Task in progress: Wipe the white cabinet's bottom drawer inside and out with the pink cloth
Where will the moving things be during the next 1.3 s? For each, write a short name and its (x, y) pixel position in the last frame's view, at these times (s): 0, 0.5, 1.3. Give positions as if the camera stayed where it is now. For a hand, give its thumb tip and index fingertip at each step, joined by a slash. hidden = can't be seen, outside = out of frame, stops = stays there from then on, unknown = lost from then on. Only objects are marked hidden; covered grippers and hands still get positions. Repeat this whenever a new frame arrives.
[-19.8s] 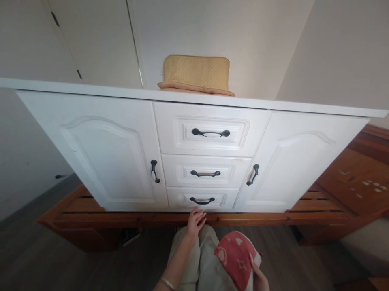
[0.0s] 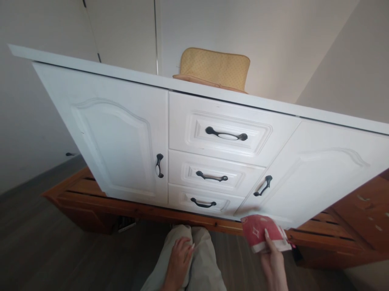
pink patterned cloth: (264, 234) (201, 194) (209, 213)
left hand: (192, 248)/(195, 251) (190, 261)/(192, 266) (188, 259)/(191, 265)
right hand: (265, 232)/(269, 226) (194, 200)/(193, 190) (207, 218)/(204, 215)

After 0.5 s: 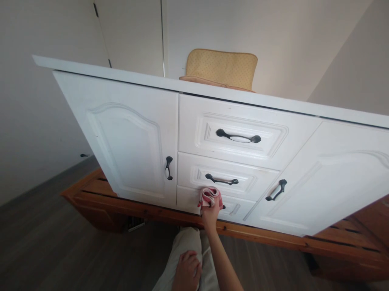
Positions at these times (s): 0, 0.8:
pink patterned cloth: (210, 197) (217, 217)
right hand: (203, 203)/(202, 193) (216, 222)/(213, 218)

